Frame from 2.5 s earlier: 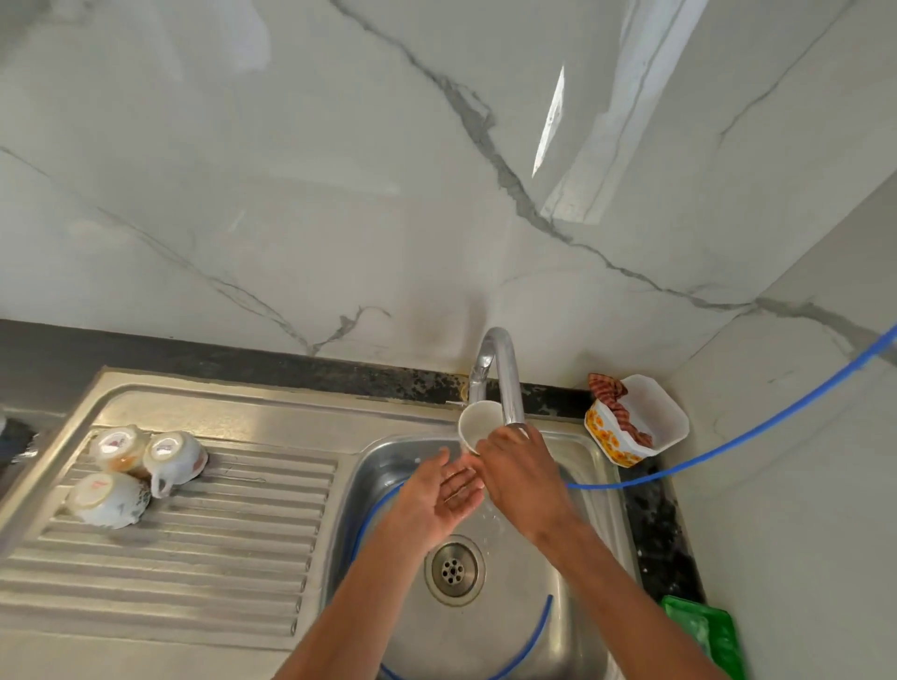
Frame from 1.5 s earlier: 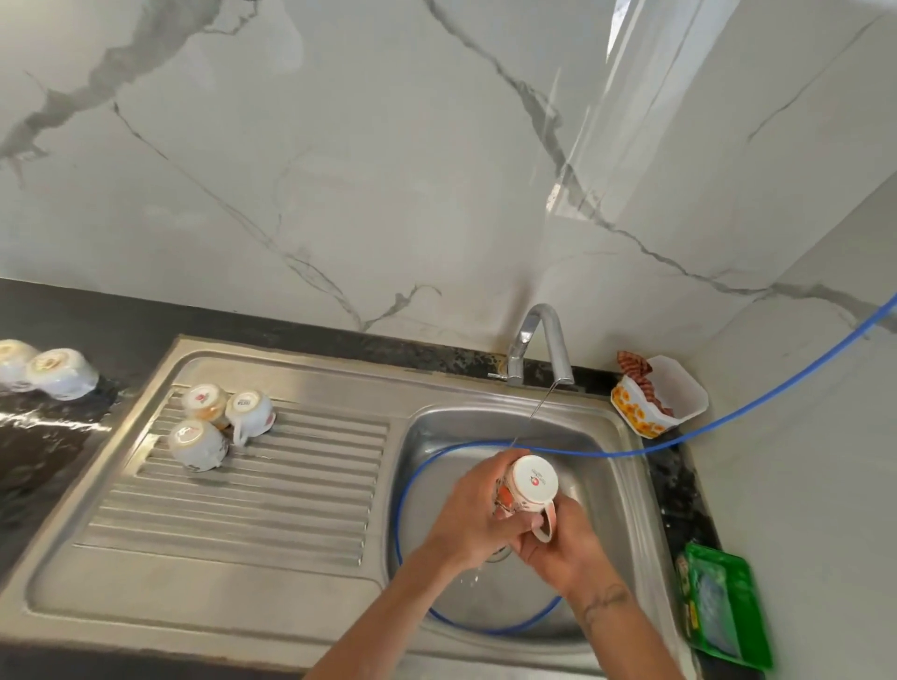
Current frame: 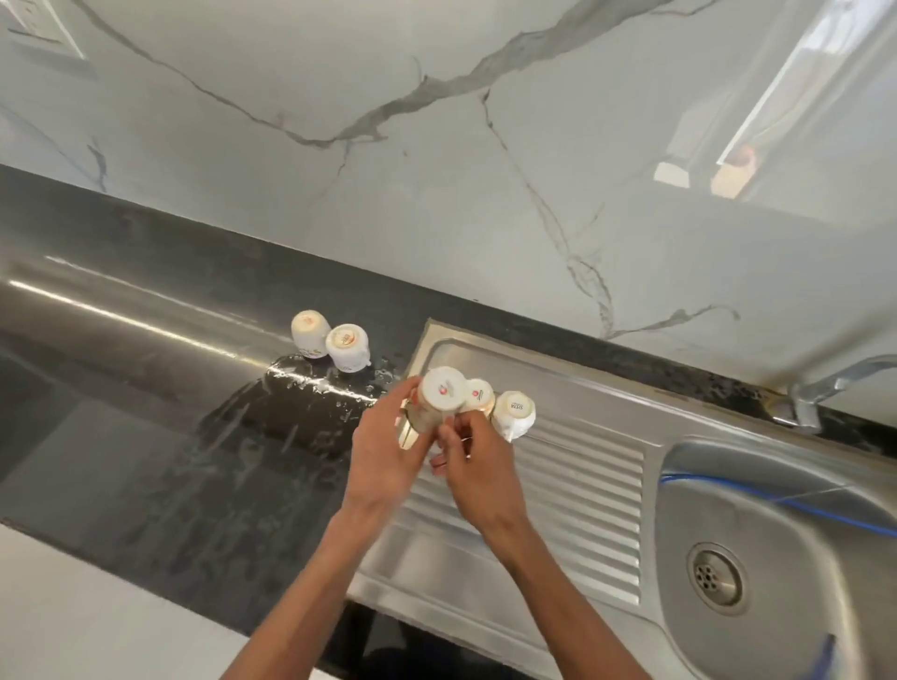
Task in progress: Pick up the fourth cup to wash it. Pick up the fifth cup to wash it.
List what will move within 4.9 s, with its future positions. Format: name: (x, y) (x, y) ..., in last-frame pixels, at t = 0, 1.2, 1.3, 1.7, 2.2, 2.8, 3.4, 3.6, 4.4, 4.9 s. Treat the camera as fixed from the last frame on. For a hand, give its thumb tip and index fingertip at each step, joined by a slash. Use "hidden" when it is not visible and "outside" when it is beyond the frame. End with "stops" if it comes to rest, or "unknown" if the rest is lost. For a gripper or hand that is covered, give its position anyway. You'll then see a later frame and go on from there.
white cup with orange pattern and orange handle: (437, 397) (459, 432) stops
round white cup with dark markings: (348, 348) (348, 348) (348, 348) (348, 348) (354, 346) (586, 387) (877, 480) (876, 473) (859, 612) outside
left hand: (439, 426)/(419, 384) (454, 451)/(455, 409) (433, 443)/(443, 403) (370, 361)/(325, 338) (333, 378)/(331, 345) (529, 383)/(529, 366) (834, 503)/(827, 521) (878, 453)/(882, 474) (887, 566)/(869, 590) outside/(888, 599)
right hand: (445, 427)/(447, 439) (454, 449)/(453, 459) (456, 446)/(461, 457) (423, 407)/(430, 404) (345, 369)/(358, 322) (559, 402)/(586, 374) (861, 503)/outside (873, 494)/outside outside outside

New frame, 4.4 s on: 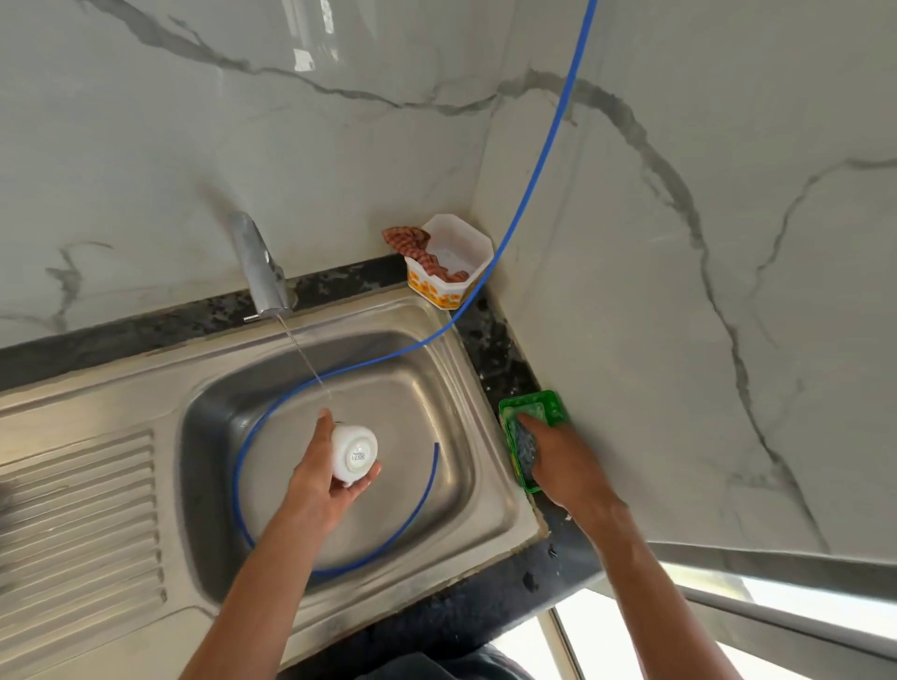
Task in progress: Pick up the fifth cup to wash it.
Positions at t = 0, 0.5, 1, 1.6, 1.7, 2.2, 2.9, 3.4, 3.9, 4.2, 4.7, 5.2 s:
round white cup with dark markings: (352, 453) (361, 443) (356, 436) (334, 421) (326, 413) (324, 399) (305, 438) (321, 436) (314, 441) (267, 456) (274, 474) (297, 450)
grey-blue scrubbing pad: (524, 446) (553, 428) (369, 420) hidden hidden hidden (353, 483) (347, 418) (309, 460) (319, 461) (294, 462) (330, 470)
left hand: (335, 409)/(351, 429) (354, 409)/(355, 431) (364, 386)/(393, 407) (360, 376)/(346, 383) (360, 388)/(332, 376) (358, 420)/(346, 379) (352, 462)/(322, 410) (361, 455)/(331, 411) (326, 471)/(328, 422) (294, 467)/(312, 422) (294, 416)/(275, 470) (302, 416)/(311, 420)
right hand: (539, 458)/(521, 411) (541, 420)/(542, 418) (381, 437)/(370, 410) (319, 452)/(344, 371) (308, 455)/(331, 394) (311, 444)/(313, 400) (346, 468)/(307, 453) (364, 436)/(336, 409) (290, 505)/(273, 479) (310, 476)/(252, 467) (345, 499)/(275, 478) (323, 457)/(292, 449)

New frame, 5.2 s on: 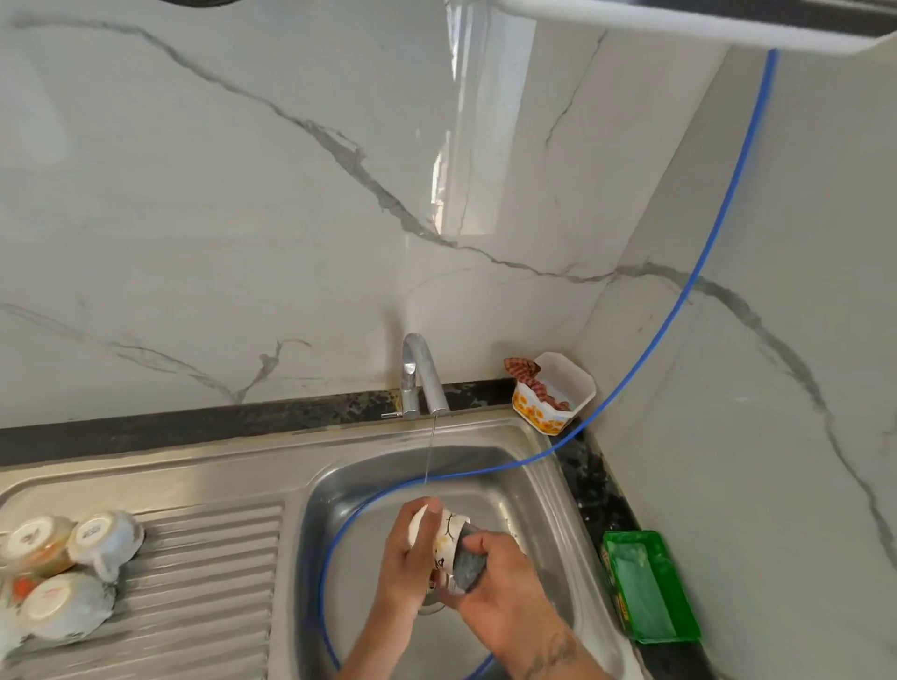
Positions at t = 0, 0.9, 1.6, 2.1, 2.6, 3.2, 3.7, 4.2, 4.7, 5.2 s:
round white cup with dark markings: (439, 540) (439, 470) (393, 481) (426, 454) (445, 446) (413, 442) (419, 449) (410, 442) (430, 432) (430, 453)
grey-blue scrubbing pad: (468, 565) (620, 559) hidden hidden hidden hidden hidden hidden hidden hidden
left hand: (439, 509)/(444, 515) (430, 439)/(448, 461) (389, 451)/(387, 480) (397, 430)/(422, 443) (440, 409)/(453, 415) (410, 409)/(411, 424) (409, 424)/(422, 439) (399, 429)/(415, 441) (416, 411)/(435, 424) (429, 424)/(435, 432)
right hand: (460, 551)/(433, 538) (599, 553)/(610, 560) (425, 436)/(417, 435) (417, 440)/(417, 448) (441, 418)/(431, 430) (426, 430)/(418, 444) (429, 474)/(414, 455) (426, 479)/(400, 453) (442, 467)/(424, 441) (426, 473)/(412, 452)

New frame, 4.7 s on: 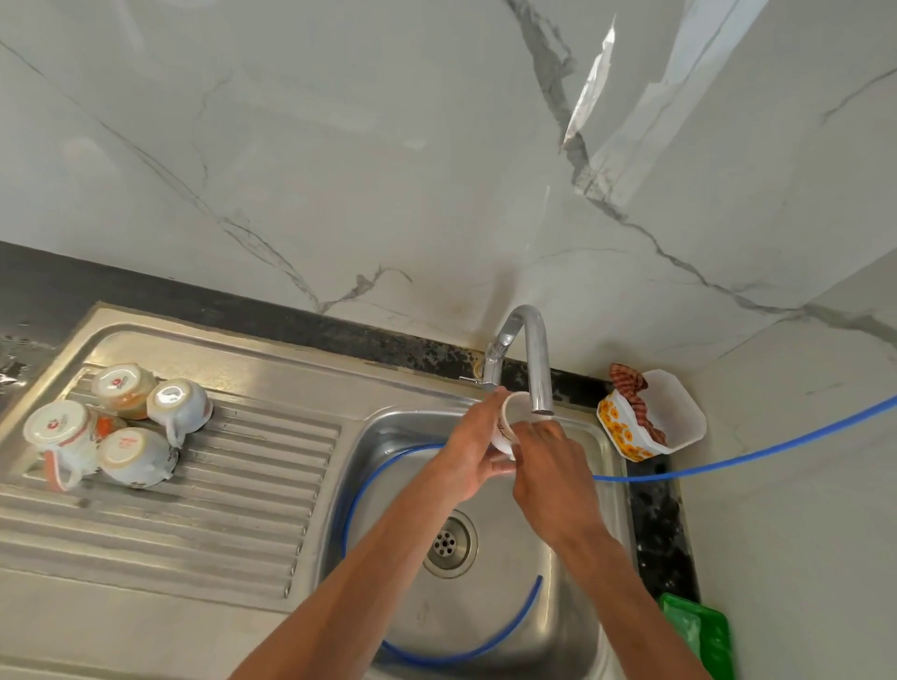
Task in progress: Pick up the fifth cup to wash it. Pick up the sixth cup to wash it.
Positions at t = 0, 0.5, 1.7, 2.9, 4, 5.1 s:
round white cup with dark markings: (516, 422) (508, 443) (494, 419) (505, 474) (456, 573) (63, 527)
left hand: (509, 395)/(522, 413) (517, 412)/(519, 422) (490, 387)/(509, 417) (511, 534)/(499, 452) (420, 590)/(410, 557) outside/(12, 501)
right hand: (518, 465)/(507, 429) (503, 468)/(490, 435) (486, 449)/(478, 438) (530, 500)/(502, 479) (464, 594)/(461, 593) outside/(10, 531)

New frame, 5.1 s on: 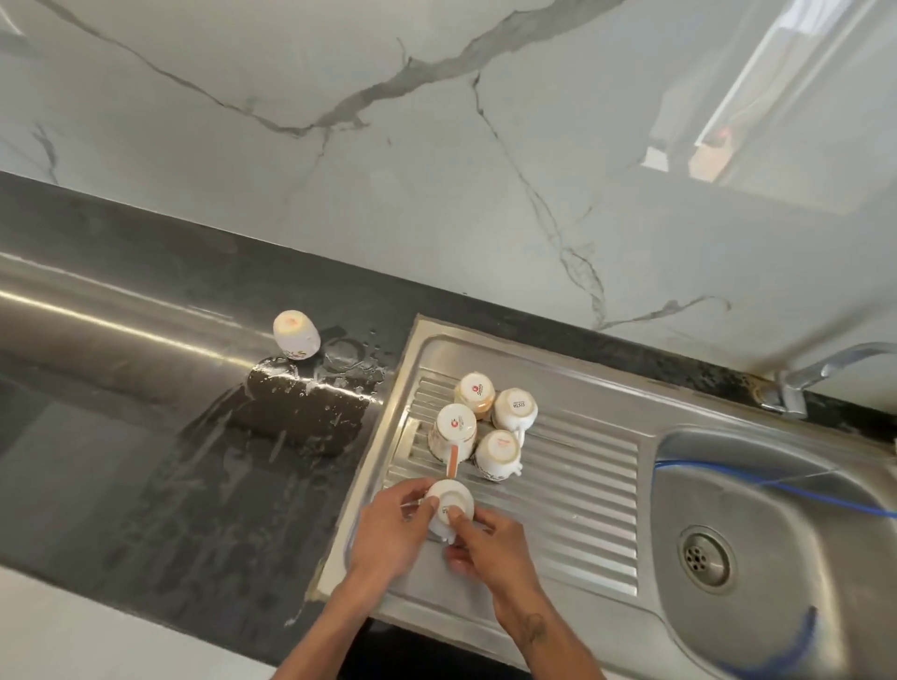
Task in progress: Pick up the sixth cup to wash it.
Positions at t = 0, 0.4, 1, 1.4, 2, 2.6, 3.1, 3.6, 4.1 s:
small white floral cup: (296, 334) (296, 334) (295, 332) (323, 329) (665, 416) (880, 453) (872, 465) (842, 511) (824, 556)
left hand: (435, 500)/(435, 484) (419, 486)/(422, 477) (317, 339)/(263, 319) (346, 339)/(312, 314) (689, 459)/(674, 401) outside outside outside/(853, 505) (844, 522)/(847, 558)
right hand: (448, 510)/(450, 510) (441, 494)/(452, 502) (320, 328)/(320, 315) (341, 337)/(347, 312) (692, 428)/(687, 422) outside outside outside outside

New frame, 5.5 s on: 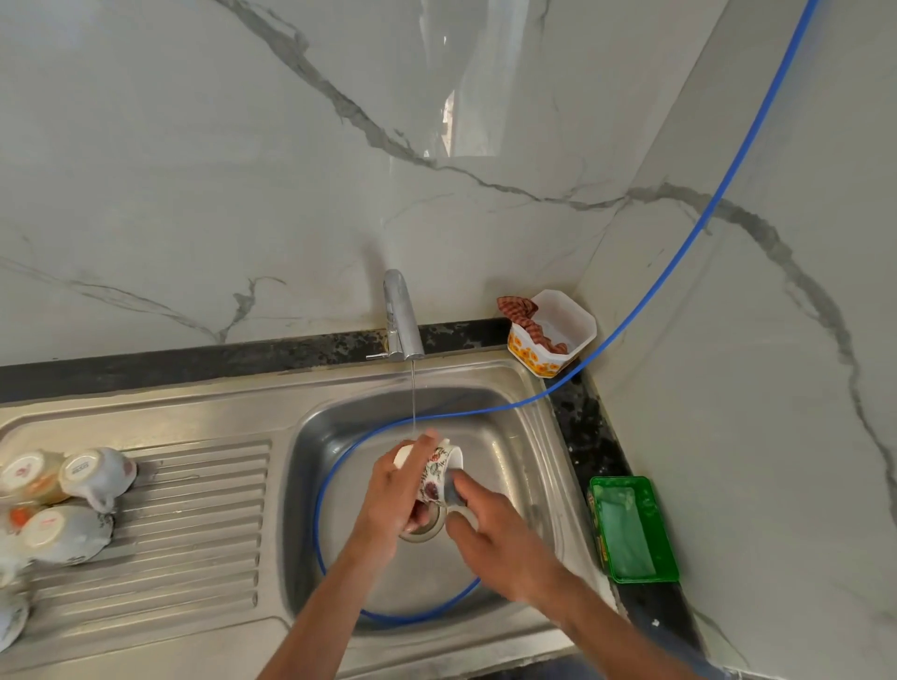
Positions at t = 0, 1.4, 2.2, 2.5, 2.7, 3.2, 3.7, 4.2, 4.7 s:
small white floral cup: (432, 471) (449, 438) (447, 459) (433, 451) (420, 417) (397, 411) (392, 420) (404, 406) (431, 385)
grey-blue scrubbing pad: (453, 488) hidden (468, 441) (494, 471) (614, 484) (619, 535) hidden hidden hidden
left hand: (435, 431)/(441, 468) (427, 436)/(444, 471) (434, 458)/(446, 455) (421, 450)/(428, 450) (416, 410)/(414, 417) (381, 394)/(393, 404) (376, 413)/(387, 419) (388, 387)/(400, 401) (429, 356)/(429, 356)
right hand: (453, 514)/(431, 494) (417, 475)/(431, 438) (478, 461)/(465, 436) (496, 470)/(480, 474) (615, 493)/(600, 475) (488, 452)/(486, 448) (392, 379)/(396, 382) (400, 386)/(403, 385) (417, 364)/(414, 375)

